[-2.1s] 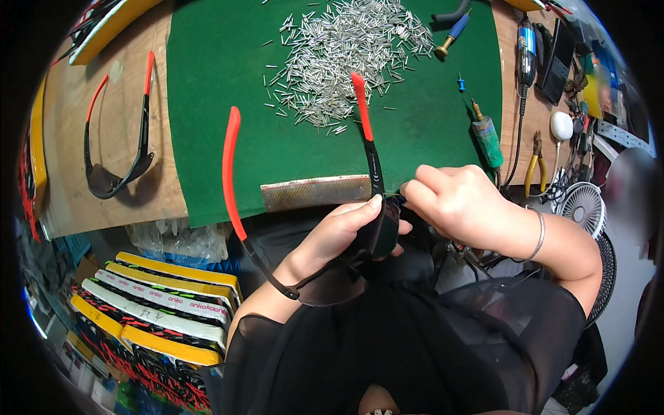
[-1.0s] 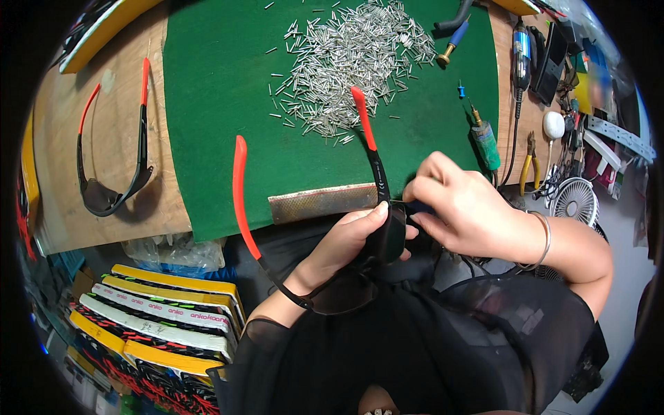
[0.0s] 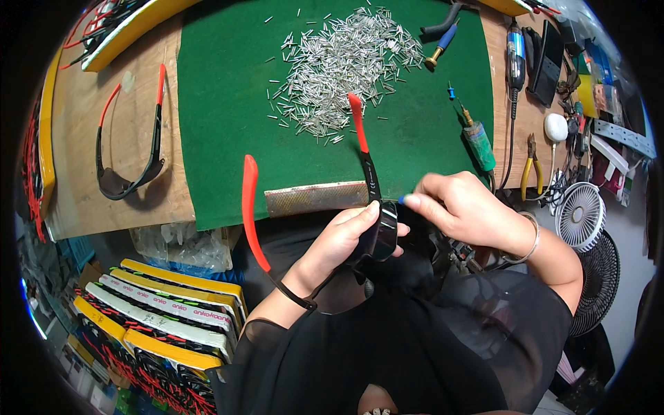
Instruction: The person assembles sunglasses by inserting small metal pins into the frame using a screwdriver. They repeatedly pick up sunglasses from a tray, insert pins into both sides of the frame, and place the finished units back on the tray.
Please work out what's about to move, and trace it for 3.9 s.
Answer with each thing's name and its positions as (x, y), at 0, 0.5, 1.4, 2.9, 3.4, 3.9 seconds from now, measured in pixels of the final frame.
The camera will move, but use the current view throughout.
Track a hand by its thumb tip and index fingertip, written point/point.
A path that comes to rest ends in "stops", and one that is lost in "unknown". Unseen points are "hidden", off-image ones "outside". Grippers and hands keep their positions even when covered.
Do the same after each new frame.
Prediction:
blue and brass screwdriver: (407, 201) (422, 201) (421, 203) (408, 202) (412, 201) (417, 204)
right hand: (419, 212)/(432, 202) (414, 207)/(430, 200) (414, 211)/(422, 201) (411, 203)/(424, 207) (411, 207)/(418, 200) (409, 206)/(423, 204)

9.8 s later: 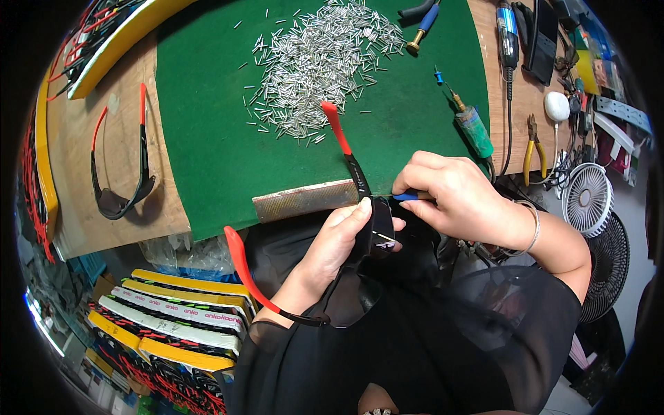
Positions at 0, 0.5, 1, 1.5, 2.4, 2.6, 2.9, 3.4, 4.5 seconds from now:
mirrored sunglasses with red-tipped arms: (358, 268) (358, 268) (358, 278) (361, 283) (332, 325) (330, 324) (332, 323) (332, 317) (349, 278)
blue and brass screwdriver: (415, 196) (416, 195) (418, 135) (404, 118) stops
yellow-handled cutting pliers: (533, 142) (533, 142) (538, 145) (541, 147) (431, 269) (427, 275) (431, 272) (427, 266) (468, 325)
left hand: (364, 195)/(392, 210) (365, 195)/(394, 211) (358, 205)/(379, 202) (374, 213)/(389, 201) (374, 260)/(382, 264) (378, 258)/(386, 264) (383, 254)/(388, 274) (373, 241)/(380, 255) (340, 271)/(319, 207)
right hand: (409, 203)/(413, 193) (412, 204)/(410, 192) (420, 143)/(413, 119) (529, 143)/(541, 146) (448, 230)/(432, 224) (446, 235)/(429, 230) (438, 238)/(425, 232) (438, 242)/(424, 228) (388, 232)/(389, 225)

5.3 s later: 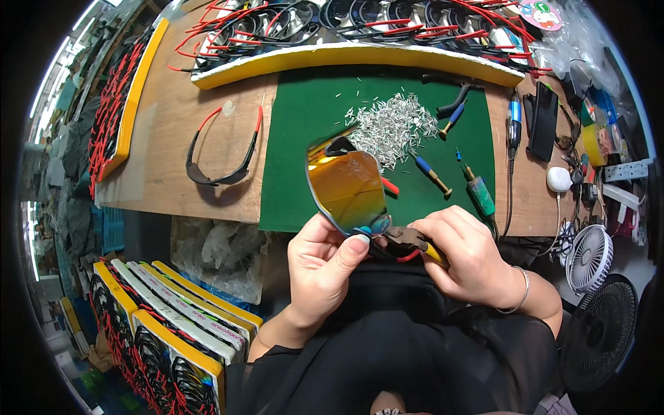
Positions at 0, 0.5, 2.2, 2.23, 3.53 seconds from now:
mirrored sunglasses with red-tipped arms: (337, 178) (332, 177) (342, 181) (344, 182) (353, 179)
yellow-handled cutting pliers: (425, 246) (429, 249) (434, 266) stops
left hand: (363, 240)/(364, 218) (372, 242)/(364, 214) (377, 255)/(371, 234) stops
right hand: (429, 255)/(420, 229) (429, 256)/(419, 230) (437, 279)/(433, 256) stops

